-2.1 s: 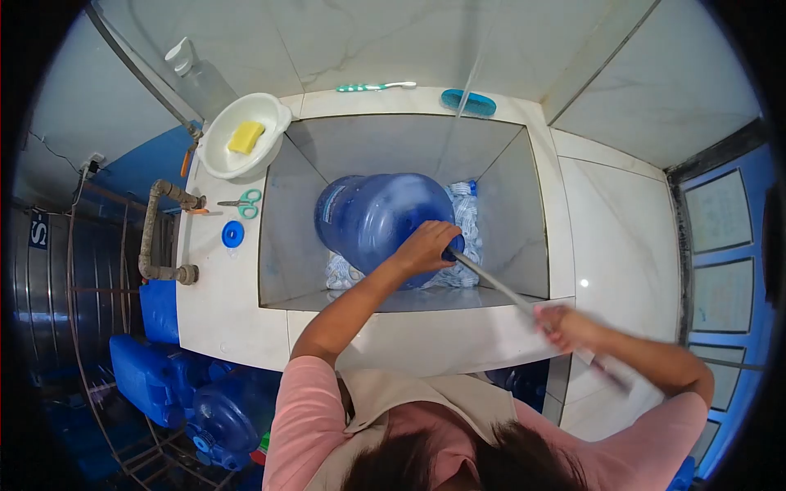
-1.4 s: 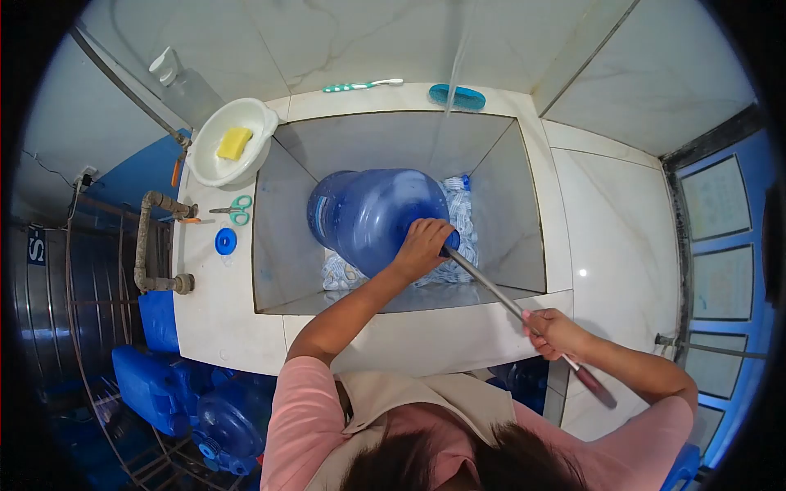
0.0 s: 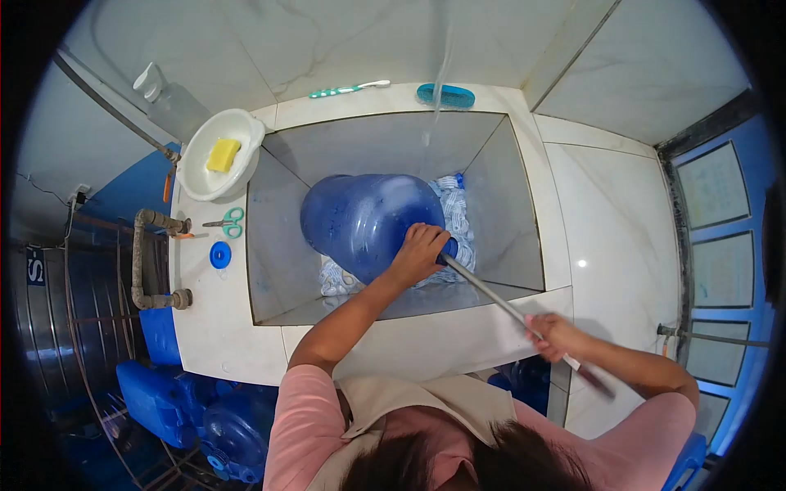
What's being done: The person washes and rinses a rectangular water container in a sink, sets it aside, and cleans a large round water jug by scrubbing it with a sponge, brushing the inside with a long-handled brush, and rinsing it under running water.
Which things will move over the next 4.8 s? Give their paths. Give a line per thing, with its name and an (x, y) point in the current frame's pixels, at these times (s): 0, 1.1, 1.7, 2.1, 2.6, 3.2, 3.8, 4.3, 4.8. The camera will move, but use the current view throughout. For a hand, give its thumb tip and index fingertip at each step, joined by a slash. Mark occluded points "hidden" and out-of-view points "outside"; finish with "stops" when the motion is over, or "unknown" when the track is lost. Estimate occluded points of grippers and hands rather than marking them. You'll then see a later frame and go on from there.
large round blue water jug: (372, 225) (368, 231) (366, 229) (364, 234) (362, 232) (363, 229) (362, 234) stops
long metal brush with maroon grip: (495, 298) (487, 308) (490, 288) (487, 275) (488, 276) (466, 272) (466, 265) (466, 258) (465, 258)
left hand: (442, 262)/(448, 232) (439, 263)/(442, 231) (443, 255)/(443, 223) (438, 265)/(449, 237) (440, 273)/(448, 244) (443, 266)/(449, 235) (430, 285)/(451, 258) (434, 280)/(456, 255) (438, 274)/(456, 241)
right hand: (530, 309)/(531, 331) (516, 321)/(517, 346) (513, 295)/(521, 319) (523, 288)/(535, 299) (521, 286)/(535, 289) (481, 274)/(489, 295) (487, 271)/(506, 264) (488, 269)/(505, 259) (480, 265)/(500, 253)

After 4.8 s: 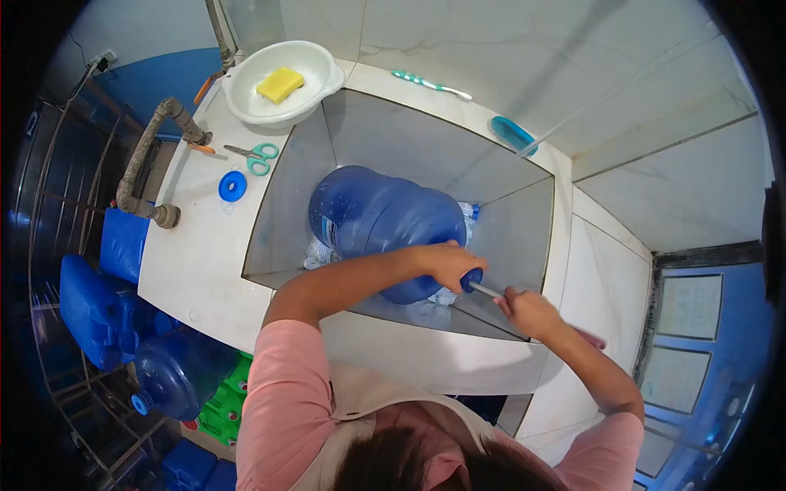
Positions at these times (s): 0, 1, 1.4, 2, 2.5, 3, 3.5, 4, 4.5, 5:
large round blue water jug: (389, 228) (392, 221) (388, 222) (389, 220) (391, 222) (391, 223) (398, 226) (397, 227) (401, 229) (409, 225)
long metal brush with maroon grip: (483, 288) (480, 284) (478, 285) (479, 276) (476, 292) (473, 287) (469, 291) (469, 281) (487, 288) (538, 296)
left hand: (452, 294)/(478, 270) (456, 292)/(477, 267) (444, 287)/(467, 268) (459, 281)/(472, 257) (456, 290)/(472, 267) (455, 284)/(473, 259) (456, 291)/(474, 264) (457, 286)/(474, 259) (464, 286)/(481, 264) (480, 265)/(482, 261)
right hand: (496, 300)/(514, 296) (494, 301)/(498, 297) (512, 318)/(509, 295) (494, 296)/(492, 288) (490, 306)/(489, 302) (482, 302)/(478, 304) (484, 302)/(482, 302) (477, 289)/(475, 290) (508, 305)/(503, 309) (537, 319)/(544, 302)

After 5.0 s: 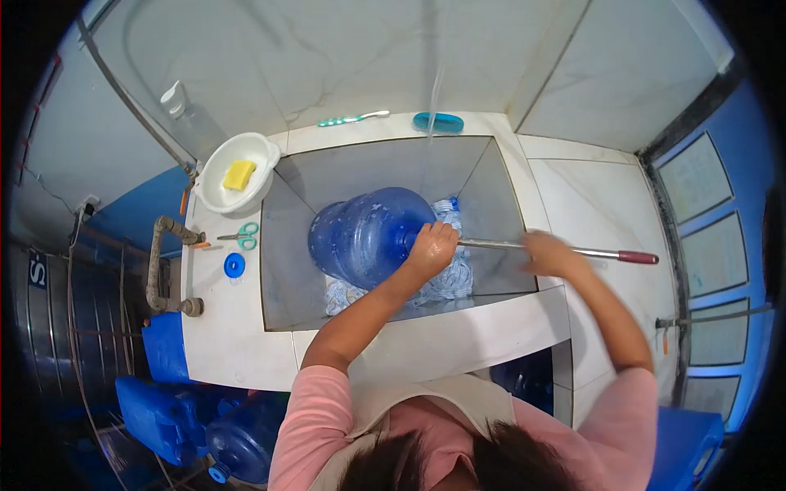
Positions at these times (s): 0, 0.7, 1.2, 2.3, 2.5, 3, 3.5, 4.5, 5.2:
large round blue water jug: (375, 237) (381, 245) (387, 244) (381, 229) (380, 236) (372, 230) (370, 226) (462, 221) (436, 235)
long metal brush with maroon grip: (522, 245) (498, 300) (511, 318) (548, 272) (537, 248) (470, 244) (484, 255) stops
left hand: (451, 242)/(450, 238) (444, 276)/(449, 262) (439, 271)/(444, 253) (436, 242)/(433, 211) (406, 244)/(394, 211) (400, 278)/(395, 237) (291, 227)/(241, 177) (400, 219)/(414, 222) (376, 235)/(386, 243)
right hand: (525, 265)/(525, 247) (477, 295)/(494, 304) (492, 306)/(504, 319) (512, 238)/(519, 238) (468, 222)/(467, 214) (420, 180)/(423, 185) (423, 171)/(417, 175) (534, 203)/(539, 209) (485, 226)/(507, 231)

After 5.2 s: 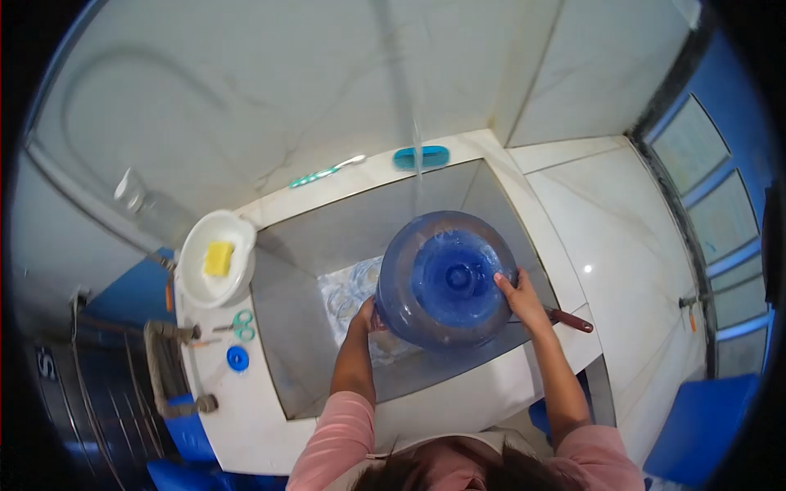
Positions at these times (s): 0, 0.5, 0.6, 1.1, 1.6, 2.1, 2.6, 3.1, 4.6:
large round blue water jug: (445, 282) (411, 306) (411, 302) (409, 286) (404, 277) (412, 276) (386, 288) (389, 292) (404, 308)
orange valve lever: (201, 344) (201, 345) (201, 341) (164, 345) stops
left hand: (379, 290)/(391, 296) (184, 341)/(186, 335) (184, 338)/(186, 331) (384, 272)/(340, 262) (409, 227)/(385, 208) (429, 247)/(416, 217) (380, 250)/(344, 236) (398, 258)/(375, 229) (425, 301)/(409, 268)
right hand: (499, 271)/(520, 264) (451, 265)/(464, 236) (449, 259)/(461, 233) (398, 195)/(398, 203) (405, 191)/(398, 198) (406, 190)/(400, 194) (414, 192)/(408, 199) (399, 185)/(395, 192) (389, 206)/(400, 210)

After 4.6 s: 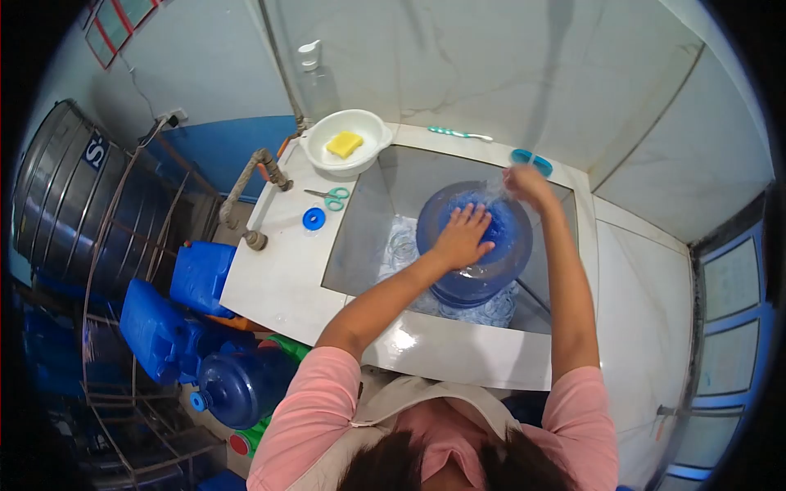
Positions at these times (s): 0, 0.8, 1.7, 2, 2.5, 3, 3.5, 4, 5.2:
large round blue water jug: (474, 243) (482, 263) (508, 267) (510, 266) (526, 267) (515, 263) (493, 257) (544, 223) (502, 187)
small blue jug cap: (314, 218) hidden (274, 181) (311, 185) (525, 189) (522, 189) (431, 229) (423, 211) hidden
orange valve lever: (264, 172) (264, 172) (275, 177) (287, 188) stops
left hand: (491, 245)/(493, 219) (292, 201)/(282, 192) (279, 172)/(275, 169) (321, 175)/(314, 174) (526, 177)/(524, 177) (530, 178)/(526, 182) (440, 222)/(436, 220) (423, 195)/(418, 191) unknown
right hand: (501, 172)/(505, 181) (501, 240)/(513, 219) (517, 262)/(527, 239) (515, 261)/(525, 238) (518, 261)/(529, 239) (509, 257)/(521, 235) (531, 249)/(556, 247) (582, 273)/(566, 251) (538, 255)/(521, 232)

